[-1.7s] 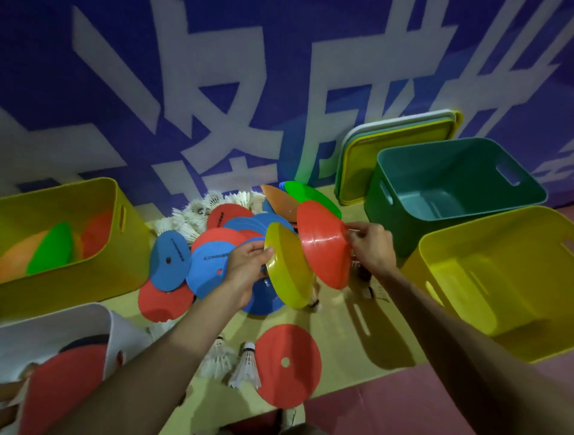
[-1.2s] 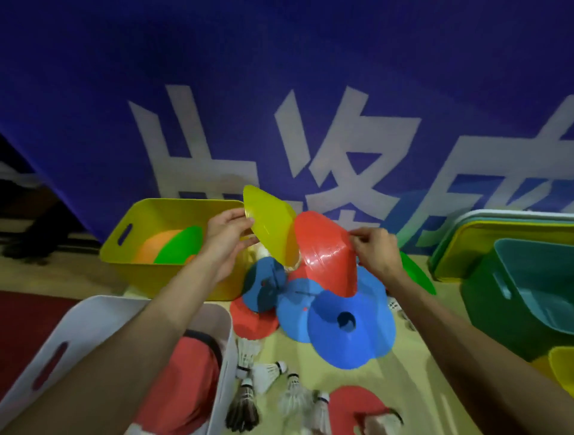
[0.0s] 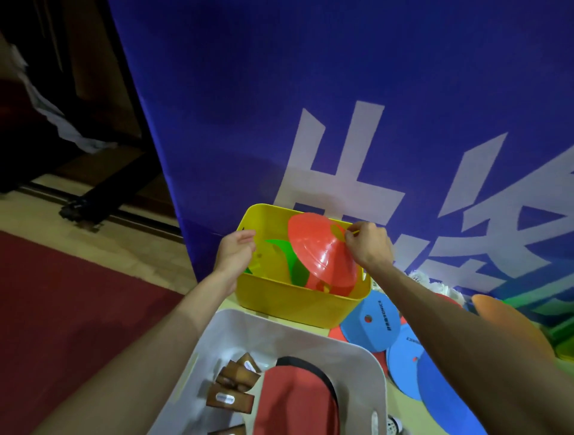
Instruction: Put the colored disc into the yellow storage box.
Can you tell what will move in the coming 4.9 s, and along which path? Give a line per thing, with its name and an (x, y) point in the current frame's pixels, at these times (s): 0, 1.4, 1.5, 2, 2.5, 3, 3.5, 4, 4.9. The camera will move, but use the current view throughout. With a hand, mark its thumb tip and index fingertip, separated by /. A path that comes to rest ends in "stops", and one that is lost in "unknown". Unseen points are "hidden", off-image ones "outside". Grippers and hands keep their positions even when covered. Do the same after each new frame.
red disc cone: (321, 249) (282, 259) stops
blue disc cone: (446, 395) (446, 395) (446, 395) (448, 388) (461, 399) (479, 390) (504, 357) (454, 289) (349, 242)
orange disc cone: hidden hidden hidden hidden hidden hidden (498, 355) (432, 263) (305, 269)
left hand: (251, 246)/(254, 232) (465, 324)/(476, 324) (470, 338)/(482, 339) (461, 390)/(473, 391) (457, 394)/(468, 392) (481, 382)/(472, 375) (500, 345)/(496, 337) (415, 259)/(413, 246) (280, 241)/(270, 223)
right hand: (351, 232)/(347, 230) (537, 345)/(527, 341) (534, 362)/(528, 362) (476, 390)/(491, 376) (489, 397)/(489, 381) (521, 384)/(533, 406) (558, 361)/(546, 361) (496, 289)/(488, 286) (381, 232)/(375, 231)

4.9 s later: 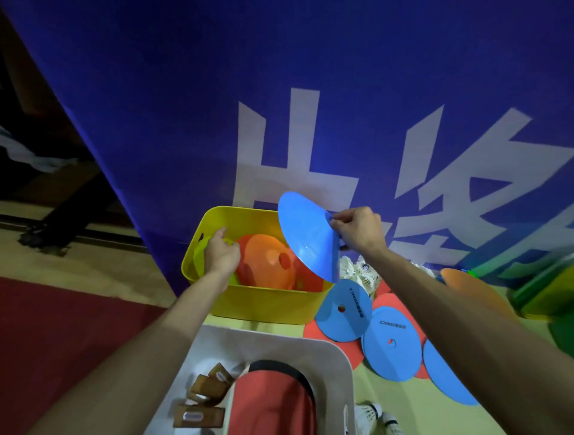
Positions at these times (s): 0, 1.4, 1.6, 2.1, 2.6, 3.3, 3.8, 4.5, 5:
blue disc cone: (309, 235) (302, 272) stops
orange disc cone: (475, 291) (475, 291) (475, 291) (485, 298) (478, 310) (444, 289) (435, 283) (336, 233) (263, 254)
green disc cone: (506, 299) (506, 299) (506, 299) (506, 299) (506, 299) (504, 297) (498, 301) (410, 230) (314, 226)
left hand: (235, 243)/(225, 226) (463, 305)/(476, 302) (482, 310)/(496, 308) (497, 309)/(502, 305) (498, 312)/(481, 309) (445, 304)/(436, 287) (437, 300)/(428, 282) (329, 249)/(316, 233) (240, 258)/(245, 252)
right hand: (337, 221)/(332, 220) (530, 324)/(526, 317) (522, 320)/(522, 309) (522, 309)/(512, 303) (541, 328)/(530, 322) (519, 319)/(513, 320) (528, 316)/(528, 319) (449, 238)/(447, 238) (338, 234)/(340, 233)

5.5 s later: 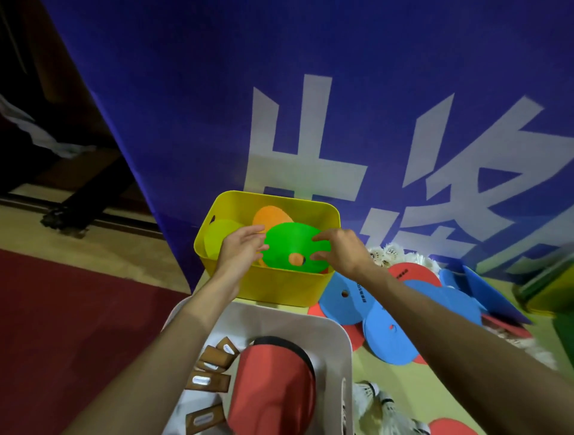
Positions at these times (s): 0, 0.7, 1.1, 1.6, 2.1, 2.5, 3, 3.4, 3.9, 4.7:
green disc cone: (294, 248) (318, 249) stops
yellow disc cone: hidden hidden (501, 289) (499, 290) (542, 286) (551, 292) (551, 272) (478, 240) (328, 204) (306, 237)
blue disc cone: hidden hidden (454, 289) (454, 289) (454, 289) (463, 294) (457, 275) (403, 227) (269, 220) (253, 232)
left hand: (262, 236)/(264, 227) (430, 272)/(435, 265) (480, 293)/(486, 289) (493, 308)/(500, 306) (503, 293)/(499, 292) (485, 297)/(485, 291) (476, 267)/(477, 265) (408, 227)/(409, 219) (252, 226)/(242, 220) (313, 230)/(322, 226)
right hand: (310, 254)/(313, 234) (496, 282)/(488, 276) (523, 305)/(521, 299) (518, 316)/(509, 313) (573, 296)/(564, 294) outside outside (510, 252)/(500, 246) (361, 217)/(340, 206) (371, 253)/(360, 243)

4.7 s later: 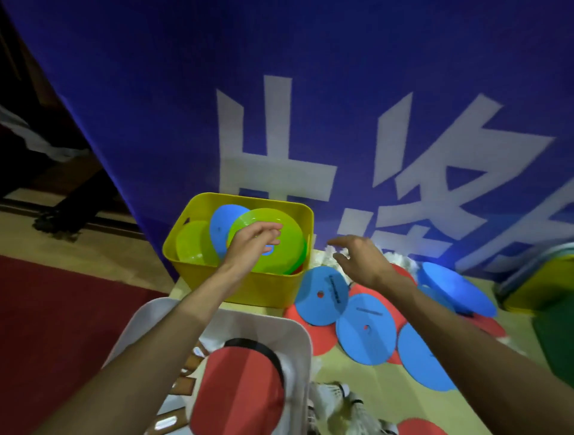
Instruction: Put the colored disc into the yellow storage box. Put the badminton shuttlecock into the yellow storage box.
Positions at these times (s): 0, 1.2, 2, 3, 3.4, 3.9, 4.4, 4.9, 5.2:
blue disc cone: (458, 289) (446, 286) (393, 234) (245, 240) (237, 237) stops
left hand: (274, 231)/(283, 227) (435, 296)/(446, 293) (429, 235)/(411, 246) (241, 247)/(243, 231) (314, 288)/(326, 275) (439, 367)/(454, 363) outside outside/(397, 429) outside/(392, 426)
right hand: (337, 254)/(328, 243) (490, 306)/(479, 299) (484, 272)/(456, 256) (332, 284)/(324, 267) (390, 314)/(381, 295) (506, 388)/(488, 369) outside outside outside

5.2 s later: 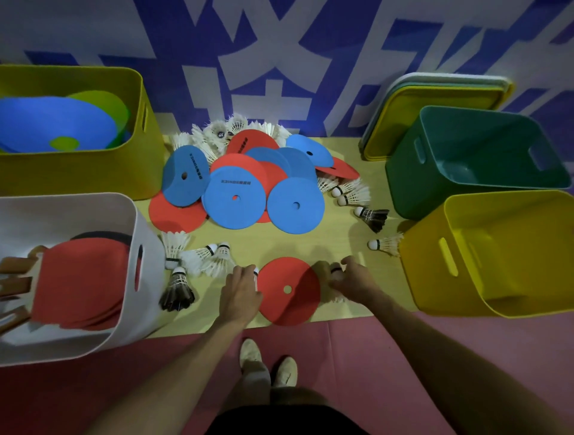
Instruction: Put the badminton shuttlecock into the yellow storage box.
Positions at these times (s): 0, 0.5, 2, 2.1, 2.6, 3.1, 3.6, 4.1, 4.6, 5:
white shuttlecock: (255, 280) (285, 244) (443, 259) stops
white shuttlecock: (338, 281) (340, 230) (448, 259) stops
white shuttlecock: (219, 260) (219, 260) (219, 260) (219, 260) (219, 260) (219, 260) (230, 255) (238, 258) (261, 232) (420, 191)
white shuttlecock: (387, 245) (387, 245) (387, 245) (387, 245) (387, 245) (369, 245) (353, 245) (305, 241) (312, 212) (413, 198)
left hand: (259, 291)/(253, 266) (289, 256)/(283, 248) (496, 230)/(484, 214) (489, 226)/(483, 210) (394, 226)/(401, 214) (328, 239)/(332, 235) (264, 247)/(265, 238) (254, 255)/(246, 249) (277, 231)/(251, 220) (431, 198)/(430, 190)
right hand: (330, 276)/(342, 266) (330, 228)/(342, 216) (505, 235)/(494, 228) (503, 227)/(491, 221) (436, 197)/(429, 182) (380, 238)/(376, 232) (349, 240)/(351, 236) (306, 231)/(308, 231) (325, 207)/(324, 202) (448, 190)/(445, 178)

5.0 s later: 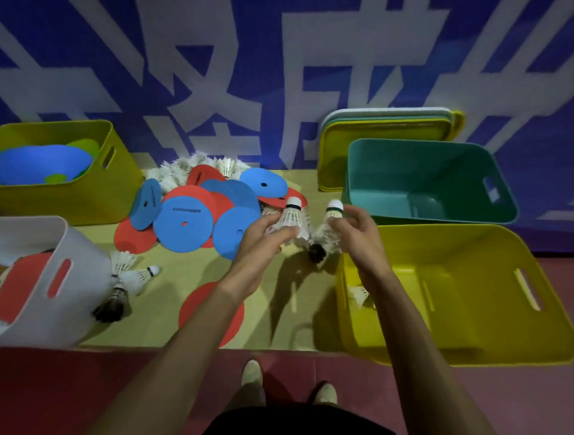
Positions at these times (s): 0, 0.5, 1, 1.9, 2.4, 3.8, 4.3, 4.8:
white shuttlecock: (291, 220) (403, 263) (382, 280) hidden hidden hidden hidden hidden
white shuttlecock: (329, 228) (407, 272) (431, 280) stops
black shuttlecock: (112, 304) (112, 304) (112, 304) (116, 299) (118, 296) (302, 264) (385, 279) hidden
white shuttlecock: (139, 278) (139, 278) (139, 278) (139, 278) (135, 282) (349, 260) (413, 284) hidden
left hand: (297, 227)/(294, 219) (411, 261)/(397, 248) (356, 248)/(361, 234) (115, 289)/(116, 276) (111, 302)/(111, 292) (298, 261)/(299, 258) (385, 267)/(378, 260) (265, 250)/(272, 243)
right hand: (327, 219)/(335, 208) (432, 266)/(448, 259) (395, 241)/(395, 230) (149, 262)/(155, 254) (145, 284)/(141, 265) (337, 261)/(348, 249) (412, 287)/(430, 273) (315, 242)/(318, 230)

